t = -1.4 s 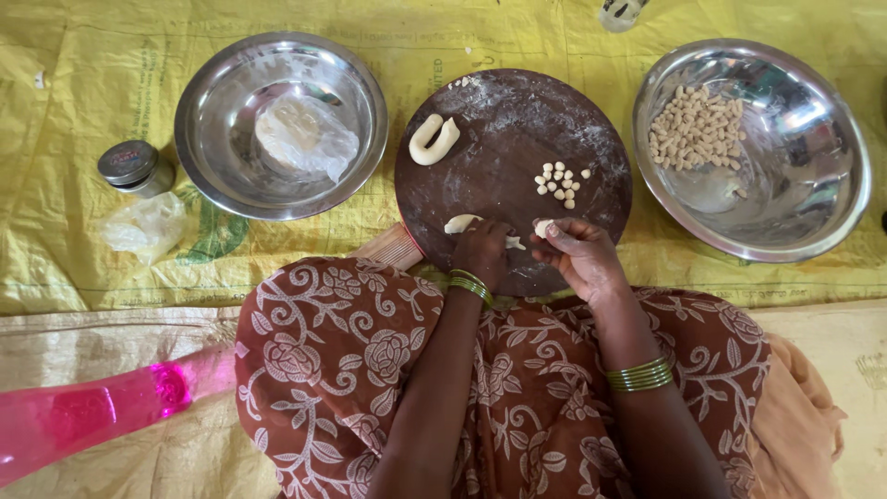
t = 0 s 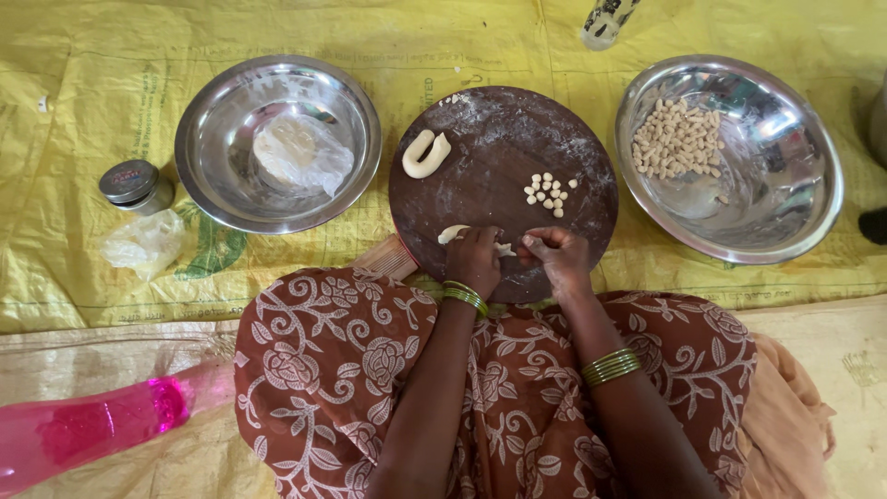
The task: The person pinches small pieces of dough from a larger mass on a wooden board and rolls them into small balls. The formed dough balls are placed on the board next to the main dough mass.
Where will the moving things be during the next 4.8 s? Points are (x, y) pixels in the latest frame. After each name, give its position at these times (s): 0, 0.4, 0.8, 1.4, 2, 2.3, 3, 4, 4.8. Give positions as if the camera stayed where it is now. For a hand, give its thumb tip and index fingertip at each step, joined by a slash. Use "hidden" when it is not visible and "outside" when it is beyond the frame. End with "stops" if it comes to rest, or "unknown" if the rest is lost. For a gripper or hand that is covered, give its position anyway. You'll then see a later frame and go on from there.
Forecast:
short tapered dough strip: (468, 236) (468, 236) (469, 237) (467, 237) (468, 237) (467, 236) (462, 235) (491, 247) (468, 235)
small dough ball: (528, 240) (547, 226) (545, 231) (553, 226) (554, 225) (560, 222) (587, 216) (574, 204) (574, 204)
left hand: (495, 254)/(497, 232) (496, 255)/(497, 233) (496, 255)/(498, 233) (495, 255)/(496, 233) (495, 253)/(498, 232) (495, 252)/(498, 232) (495, 249)/(499, 228) (480, 223)/(472, 235) (486, 247)/(490, 243)
right hand: (529, 238)/(527, 234) (546, 226)/(540, 233) (546, 227)/(541, 224) (554, 225)/(551, 218) (558, 223)/(553, 221) (561, 219)/(556, 217) (589, 213)/(586, 215) (504, 261)/(499, 238) (501, 256)/(499, 246)

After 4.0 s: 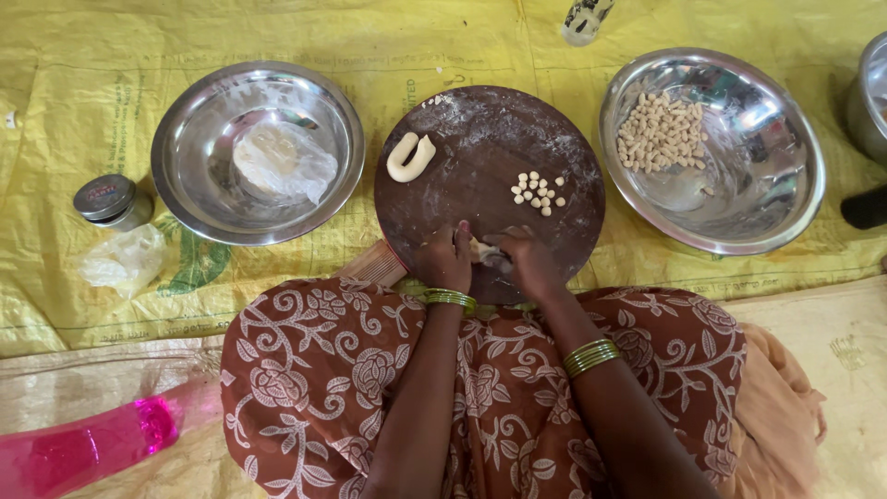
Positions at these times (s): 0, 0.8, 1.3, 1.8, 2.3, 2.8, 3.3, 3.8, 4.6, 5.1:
short tapered dough strip: (478, 249) (453, 239) (446, 245) stops
small dough ball: hidden hidden (554, 221) (513, 235) (491, 241) (537, 230) (530, 233) (525, 230) (544, 224) (527, 235)
left hand: (466, 225)/(459, 237) (474, 248)/(478, 245) (483, 252)/(476, 244) (505, 251)/(500, 222) (490, 239)/(485, 231) (489, 234)/(488, 218) (501, 250)/(502, 232) (497, 254)/(499, 237) stops
right hand: (493, 262)/(487, 240) (489, 258)/(486, 248) (547, 224)/(550, 218) (522, 238)/(514, 230) (507, 245)/(496, 239) (539, 228)/(541, 216) (538, 226)/(531, 224) (526, 232)/(523, 221) (540, 222)/(533, 232) (528, 231)/(528, 225)

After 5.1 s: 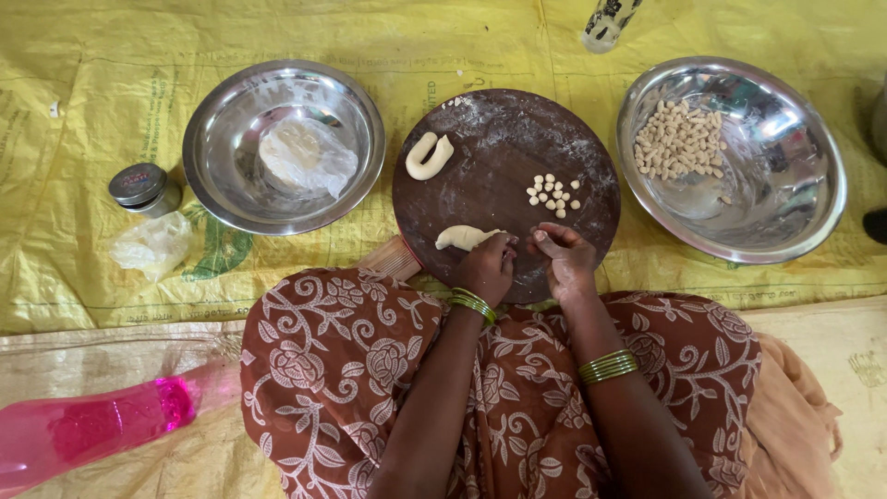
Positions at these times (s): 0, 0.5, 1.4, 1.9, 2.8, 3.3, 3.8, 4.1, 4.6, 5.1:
small dough ball: (539, 236) (531, 236) (517, 238) (516, 242) (525, 242) (532, 240) (574, 176) (575, 162) (553, 154) (553, 154)
left hand: (511, 255)/(511, 239) (514, 252)/(512, 226) (513, 247)/(516, 228) (511, 244)/(514, 232) (477, 225)/(477, 224) (478, 222)/(481, 226) (486, 215)/(485, 214) (487, 202)/(487, 198) (484, 199)/(505, 204) (492, 235)/(489, 214)
right hand: (540, 231)/(540, 226) (538, 230)/(529, 227) (525, 238)/(523, 233) (523, 242)/(520, 232) (524, 241)/(521, 233) (533, 233)/(529, 224) (580, 169)/(576, 176) (582, 170)/(583, 155) (543, 188)/(540, 182) (558, 199)/(551, 203)

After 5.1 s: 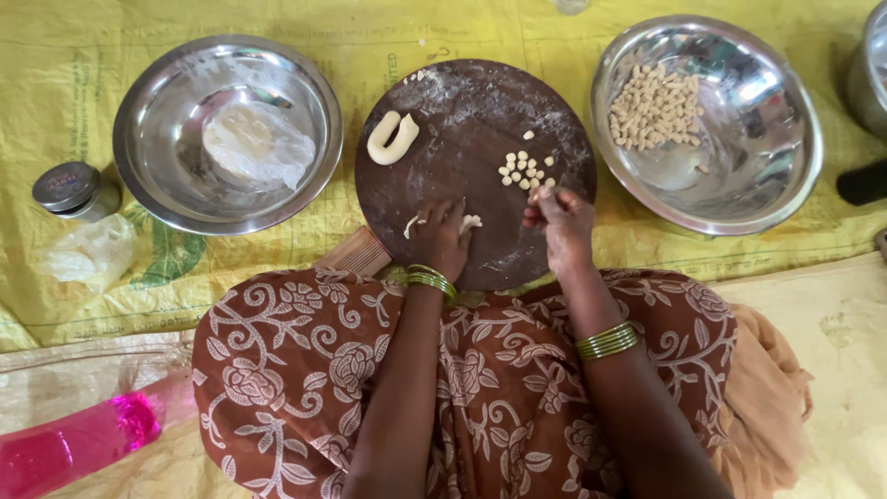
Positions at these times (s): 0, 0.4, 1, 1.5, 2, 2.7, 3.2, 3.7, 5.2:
short tapered dough strip: (446, 222) (457, 225) (472, 232) (467, 234) (431, 236) stops
small dough ball: hidden hidden hidden (528, 214) (501, 223) (517, 215) (518, 224) (515, 222) (509, 219)
left hand: (469, 228)/(464, 206) (460, 224)/(452, 212) (475, 244)/(470, 218) (474, 245)/(468, 220) (498, 238)/(498, 212) (484, 236)/(494, 214) (479, 237)/(484, 216) stops
right hand: (536, 189)/(530, 194) (491, 225)/(492, 214) (481, 235)/(486, 229) (525, 217)/(525, 218) (508, 227)/(503, 226) (518, 216)/(516, 213) (521, 218)/(516, 211) (525, 216)/(517, 208) (513, 216)/(507, 209)

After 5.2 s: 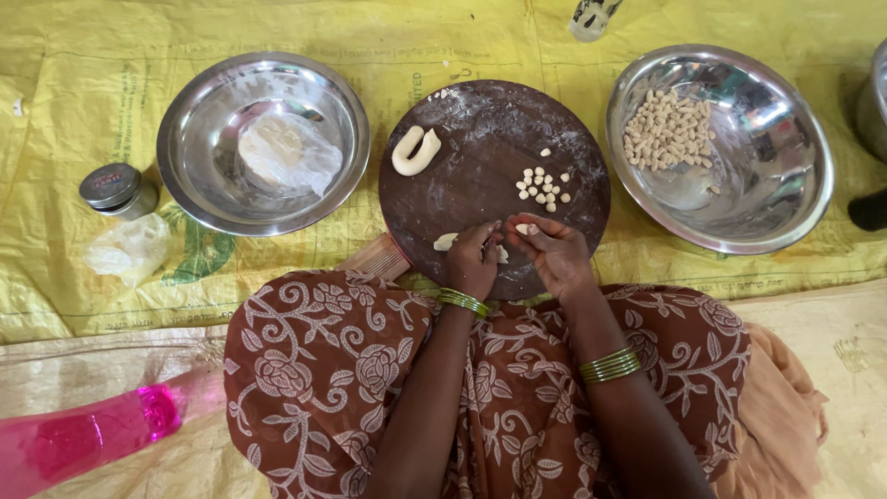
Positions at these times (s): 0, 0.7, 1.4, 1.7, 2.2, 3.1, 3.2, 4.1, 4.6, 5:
short tapered dough strip: (448, 243) (448, 243) (448, 243) (448, 243) (448, 243) (448, 243) (448, 243) (448, 243) (464, 250) (487, 246)
small dough ball: (524, 229) (537, 227) (539, 229) (540, 226) (540, 229) (541, 223) (545, 223) (584, 208) (564, 211) (564, 211)
left hand: (492, 241)/(496, 222) (493, 241)/(497, 223) (495, 243)/(499, 225) (495, 243)/(499, 224) (494, 243)/(499, 224) (495, 243)/(498, 224) (494, 243)/(498, 223) (493, 243)/(496, 225) (485, 247)/(485, 223) (490, 254)/(484, 241)
right hand: (528, 226)/(522, 219) (535, 227)/(534, 220) (542, 228)/(534, 217) (540, 224)/(534, 217) (547, 223)/(537, 219) (550, 216)/(537, 216) (551, 217)/(540, 215) (583, 204)/(583, 195) (518, 254)/(518, 239) (505, 252)/(505, 243)

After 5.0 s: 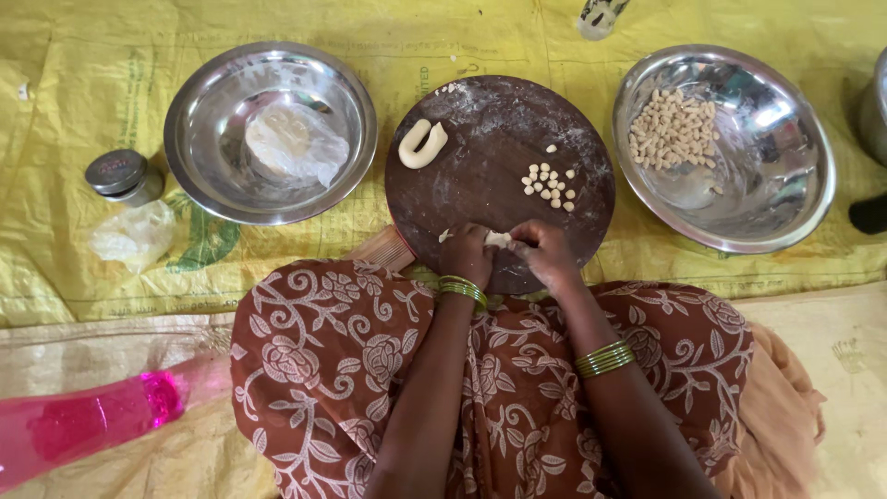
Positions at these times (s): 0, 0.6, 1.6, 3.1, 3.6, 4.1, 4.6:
short tapered dough strip: (491, 238) (486, 237) (474, 238) (459, 239) stops
small dough ball: hidden hidden (500, 246) (506, 229) (545, 222) (535, 230) (537, 228)
left hand: (494, 248)/(488, 234) (493, 246)/(485, 237) (490, 247)/(493, 240) (503, 232)/(500, 222) (496, 242)/(508, 227) stops
right hand: (508, 246)/(509, 237) (501, 240)/(500, 234) (502, 249)/(506, 245) (513, 238)/(509, 230) (542, 218)/(530, 231) (535, 225)/(533, 223) (536, 225)/(537, 223)

